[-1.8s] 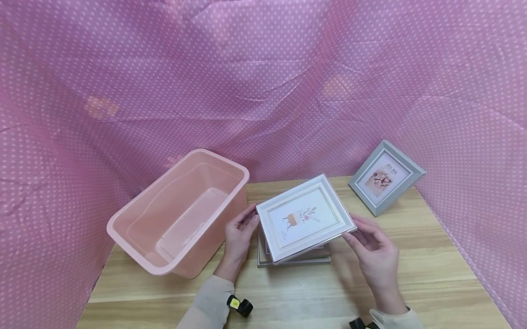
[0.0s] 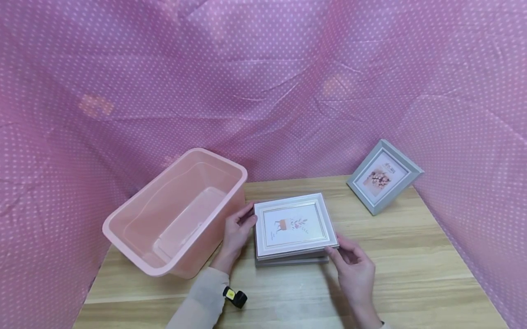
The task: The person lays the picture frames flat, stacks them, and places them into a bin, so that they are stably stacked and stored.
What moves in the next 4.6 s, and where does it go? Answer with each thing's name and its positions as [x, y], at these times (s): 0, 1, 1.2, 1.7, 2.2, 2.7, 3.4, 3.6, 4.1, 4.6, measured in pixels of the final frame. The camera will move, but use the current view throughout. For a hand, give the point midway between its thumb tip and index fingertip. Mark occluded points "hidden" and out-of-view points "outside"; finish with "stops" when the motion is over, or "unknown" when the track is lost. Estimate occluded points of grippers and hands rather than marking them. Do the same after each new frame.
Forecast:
left hand: [249, 210] [250, 213] [250, 212] [251, 212] [250, 213] [250, 213] [248, 210] [250, 210] [256, 206] [267, 205]
right hand: [325, 243] [320, 250] [320, 252] [319, 253] [320, 253] [324, 249] [333, 241] [335, 239] [342, 232] [353, 224]

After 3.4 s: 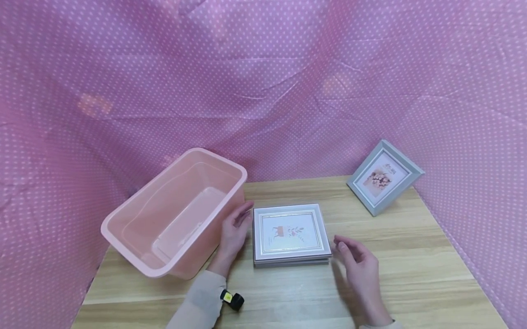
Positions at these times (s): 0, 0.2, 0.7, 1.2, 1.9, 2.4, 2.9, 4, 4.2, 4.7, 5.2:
left hand: [247, 210] [249, 209] [256, 205] [267, 204] [284, 202] [293, 201] [303, 201] [317, 202] [317, 202] stops
right hand: [333, 240] [335, 238] [342, 231] [354, 224] [373, 215] [387, 209] [394, 203] [395, 193] stops

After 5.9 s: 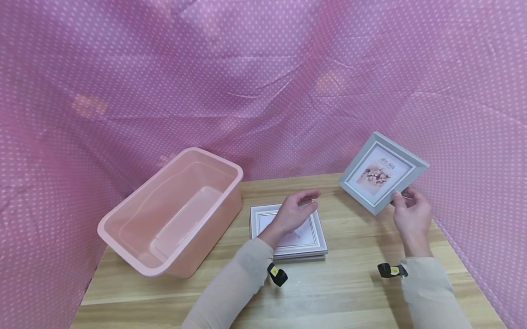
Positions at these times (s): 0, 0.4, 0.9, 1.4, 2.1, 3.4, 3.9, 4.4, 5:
gray-green picture frame with flower print: [381, 173] [380, 172] [379, 173] [375, 175] [366, 180] [357, 189] [351, 190] [345, 194] [341, 196]
left hand: [313, 197] [313, 197] [314, 196] [312, 192] [312, 190] [310, 192] [307, 192] [304, 192] [300, 193]
right hand: [393, 189] [394, 188] [395, 188] [390, 189] [383, 191] [374, 198] [371, 199] [365, 202] [362, 203]

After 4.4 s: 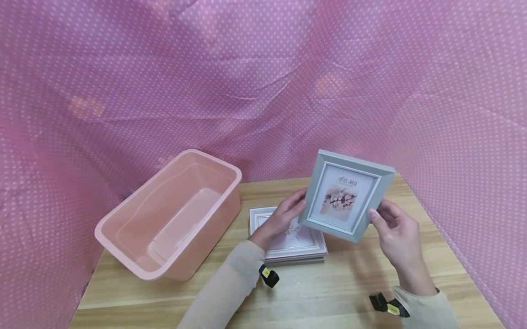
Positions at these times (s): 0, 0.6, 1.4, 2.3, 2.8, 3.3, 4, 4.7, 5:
gray-green picture frame with flower print: [344, 196] [340, 197] [342, 196] [345, 195] [344, 195] [340, 195] [335, 202] [330, 206] [328, 206]
left hand: [303, 194] [299, 195] [298, 201] [297, 213] [293, 213] [290, 214] [283, 217] [277, 217] [275, 217]

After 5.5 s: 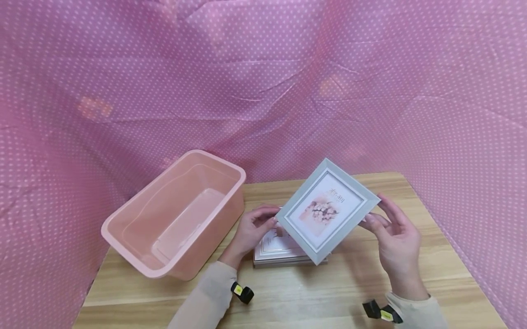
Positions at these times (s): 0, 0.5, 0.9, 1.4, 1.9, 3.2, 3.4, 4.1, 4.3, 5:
gray-green picture frame with flower print: [326, 209] [322, 211] [318, 211] [311, 212] [308, 213] [298, 220] [297, 222] [294, 226] stops
left hand: [273, 216] [266, 214] [261, 210] [256, 206] [256, 206] [250, 208] stops
right hand: [367, 206] [362, 210] [357, 213] [349, 221] [345, 225] [332, 239] [330, 240] [324, 245] [323, 246] [318, 248]

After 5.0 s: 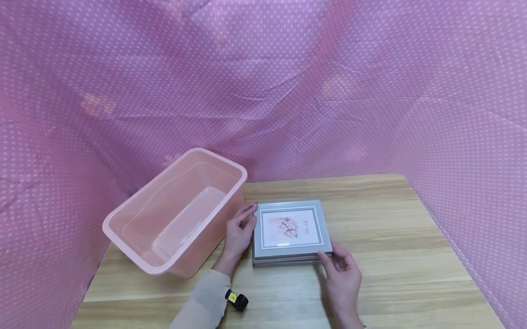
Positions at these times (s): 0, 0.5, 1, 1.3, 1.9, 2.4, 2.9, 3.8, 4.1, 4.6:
left hand: [250, 210] [250, 209] [250, 209] [250, 210] [244, 220] [246, 223] stops
right hand: [319, 249] [319, 249] [321, 247] [325, 242] [322, 221] [323, 214] [318, 216] [317, 218] stops

